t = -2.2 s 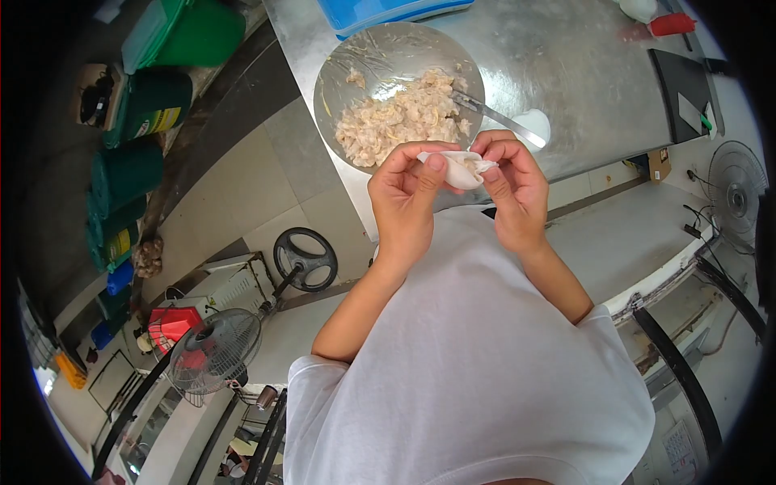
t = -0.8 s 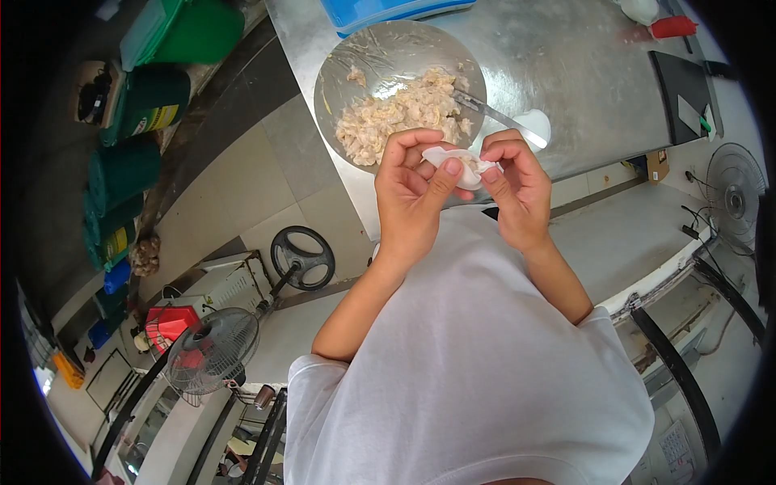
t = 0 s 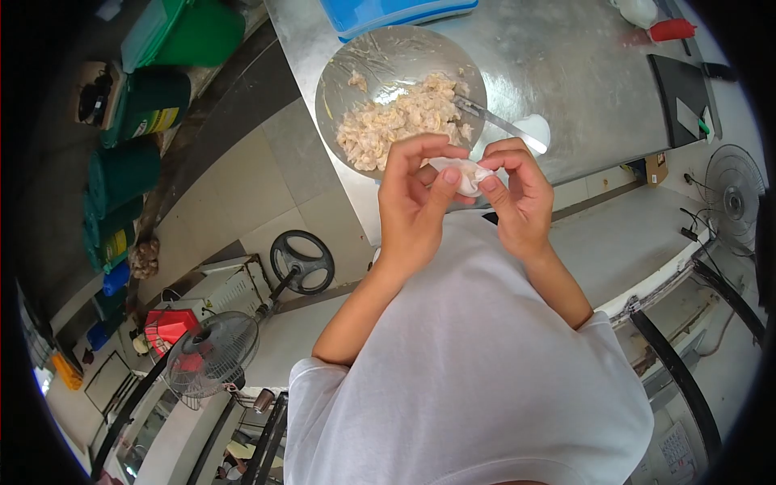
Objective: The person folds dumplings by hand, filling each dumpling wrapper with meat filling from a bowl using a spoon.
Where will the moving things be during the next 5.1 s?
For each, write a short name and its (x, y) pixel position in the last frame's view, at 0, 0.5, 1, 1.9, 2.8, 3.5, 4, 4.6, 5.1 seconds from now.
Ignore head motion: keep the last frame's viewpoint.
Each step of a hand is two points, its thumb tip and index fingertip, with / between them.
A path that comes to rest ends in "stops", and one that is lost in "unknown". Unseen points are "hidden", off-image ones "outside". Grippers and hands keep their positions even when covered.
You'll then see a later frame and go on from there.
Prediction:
filled white dumpling: (464, 176) (481, 178) (474, 176) (477, 177) (472, 180) (472, 178) (469, 179) (472, 184) (465, 181)
left hand: (456, 164)/(460, 150) (476, 182)/(470, 160) (464, 174)/(456, 159) (466, 175)/(465, 161) (461, 175)/(463, 158) (462, 171)/(470, 162) (459, 169)/(462, 162) (463, 172)/(471, 166) (462, 174)/(464, 163)
right hand: (483, 177)/(483, 165) (493, 180)/(491, 166) (494, 177)/(492, 166) (500, 177)/(499, 167) (485, 181)/(486, 171) (485, 177)/(486, 166) (480, 178)/(486, 170) stops

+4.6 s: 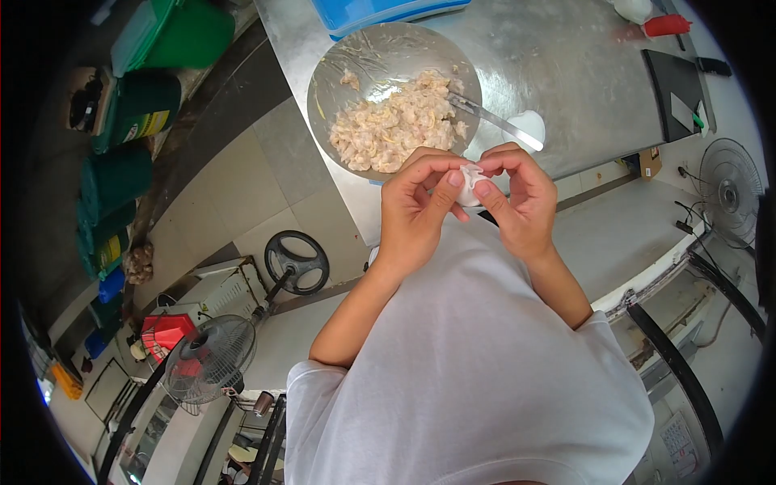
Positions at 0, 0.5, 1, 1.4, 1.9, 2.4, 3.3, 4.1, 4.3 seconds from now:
filled white dumpling: (470, 184) (463, 182) (466, 183) (465, 185) (458, 180) (476, 167) (477, 148) (458, 126) (441, 111)
left hand: (462, 173)/(469, 166) (461, 175)/(462, 163) (461, 174)/(467, 161) (462, 176)/(466, 164) (444, 171)/(459, 158) (456, 182)/(461, 141) (448, 157)/(454, 133) (443, 120)/(437, 108) (438, 105)/(431, 90)
right hand: (477, 183)/(485, 170) (474, 179)/(480, 172) (472, 180)/(480, 165) (470, 181)/(482, 172) (466, 195)/(473, 182) (498, 181)/(497, 185) (490, 159)/(503, 158) (472, 118)/(473, 124) (453, 108)/(456, 102)

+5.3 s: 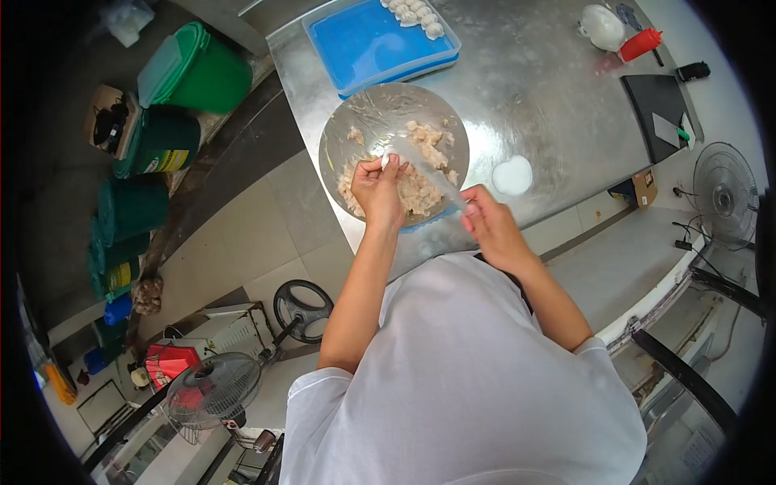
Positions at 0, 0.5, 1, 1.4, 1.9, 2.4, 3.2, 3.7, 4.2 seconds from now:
filled white dumpling: (388, 158) (379, 156) (382, 158) (382, 168) stops
flat metal spreader: (433, 177) (447, 164) (427, 176) (449, 158) (421, 188) (426, 183) (450, 166) (432, 187) (451, 185)
left hand: (390, 157)/(382, 159) (379, 158)/(372, 144) (375, 159)/(375, 149) (370, 166)/(369, 154) (374, 166)/(373, 161) (377, 168)/(378, 159) (375, 170)/(376, 161) (375, 173)/(376, 162) (371, 175)/(368, 167)
right hand: (471, 207)/(465, 203) (479, 195)/(470, 192) (464, 204)/(459, 200) (480, 190)/(473, 187) (466, 216)/(459, 207) (466, 207)/(460, 200) (485, 194)/(478, 190) (477, 211)/(469, 205) (482, 208)/(477, 202)

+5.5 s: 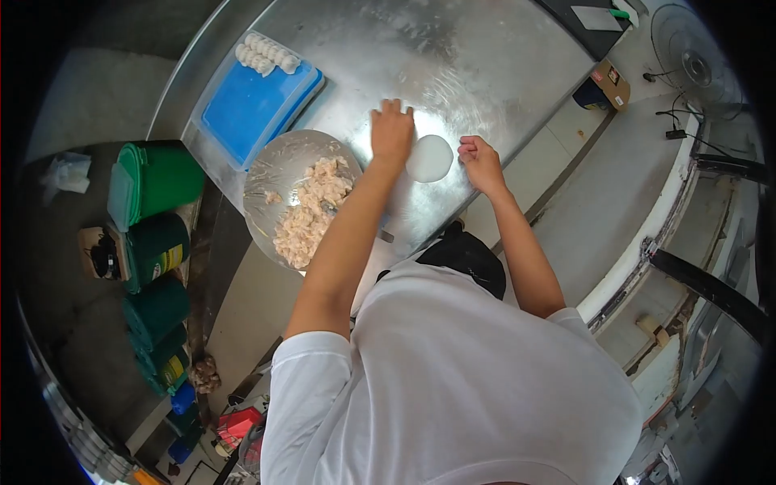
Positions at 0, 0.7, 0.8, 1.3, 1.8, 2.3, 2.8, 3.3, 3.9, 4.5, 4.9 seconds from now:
filled white dumpling: hidden (399, 117) (388, 109) (383, 115) stops
thin stack of round white wrappers: (428, 159) (428, 159) (428, 159) (438, 159) (434, 155) (431, 155) (430, 159) (429, 151) (431, 140) (436, 140) (445, 133)
left hand: (403, 123)/(405, 115) (395, 125)/(388, 120) (387, 116)/(379, 111) (434, 164)/(444, 145) (431, 161)/(424, 154) (430, 161)/(424, 164) (430, 157)/(421, 159) (429, 154)/(421, 154) (434, 152)/(428, 149) (403, 156)/(393, 133) (446, 174)/(438, 154)
right hand: (465, 152)/(462, 141) (465, 150)/(461, 140) (464, 150)/(461, 140) (461, 145)/(455, 137) (451, 147)/(447, 139) (440, 144)/(441, 132) (433, 151)/(430, 145) (441, 148)/(435, 143) (445, 145)/(439, 134) (469, 131)/(454, 123) (473, 124)/(454, 117)

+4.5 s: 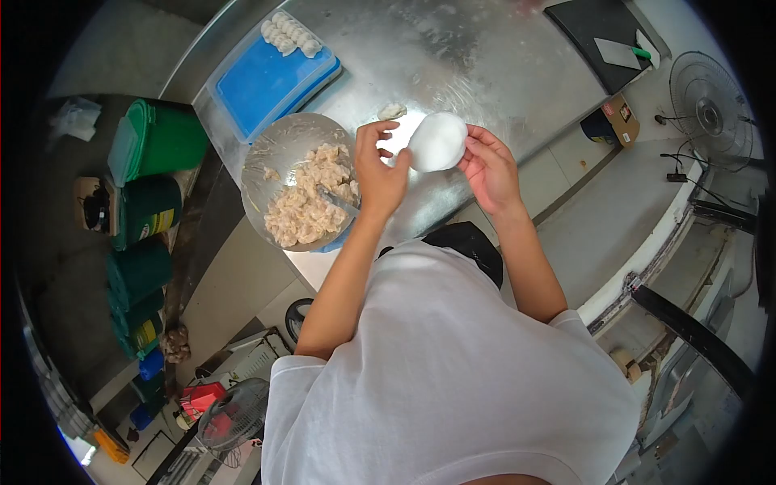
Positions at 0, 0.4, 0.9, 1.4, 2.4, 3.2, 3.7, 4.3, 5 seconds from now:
thin stack of round white wrappers: (438, 142) (447, 137) (417, 137) (410, 138) (424, 175) (426, 159) (412, 151) (419, 167) (417, 165)
left hand: (404, 152)/(397, 128) (441, 174)/(436, 153) (446, 165)/(422, 141) (435, 161)/(414, 144) (429, 191)/(408, 142) (434, 191)/(415, 145) (424, 171)/(397, 148) (416, 170)/(403, 150) (414, 168)/(410, 171)
right hand: (470, 138)/(458, 128) (475, 131)/(458, 123) (475, 139)/(463, 116) (477, 138)/(451, 117) (433, 186)/(435, 168) (441, 171)/(437, 159) (427, 171)/(427, 161) (437, 168)/(431, 158) (429, 169)/(426, 162)

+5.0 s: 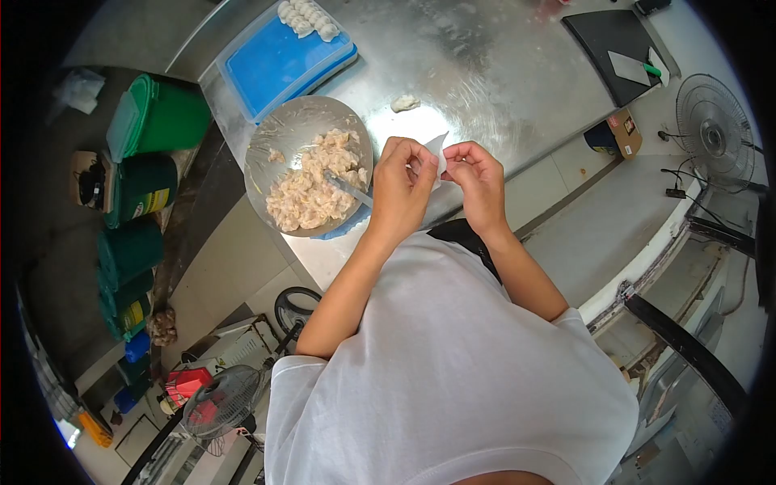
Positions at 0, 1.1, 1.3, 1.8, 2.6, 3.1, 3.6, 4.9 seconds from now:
flat metal spreader: (355, 192) (355, 192) (355, 192) (355, 192) (355, 192) (355, 192) hidden (337, 151)
thin stack of round white wrappers: (436, 155) (443, 153) (445, 154) (446, 150) (471, 125) (423, 125) (423, 125) hidden
single round white wrapper: hidden (426, 153) (430, 153) (421, 153) (374, 159) (390, 181) (342, 225) (287, 249)
left hand: (434, 158)/(429, 161) (433, 156)/(417, 149) (427, 154)/(410, 147) (414, 149)/(396, 143) (369, 148)/(353, 143) (367, 169)/(359, 156) (301, 173)/(345, 146) (262, 251)/(277, 230)
right hand: (447, 161)/(445, 154) (450, 161)/(455, 143) (455, 160)/(454, 141) (450, 149)/(451, 146) (480, 121)/(480, 112) (404, 140)/(382, 142) (330, 214)/(312, 179) (378, 132)/(367, 129)

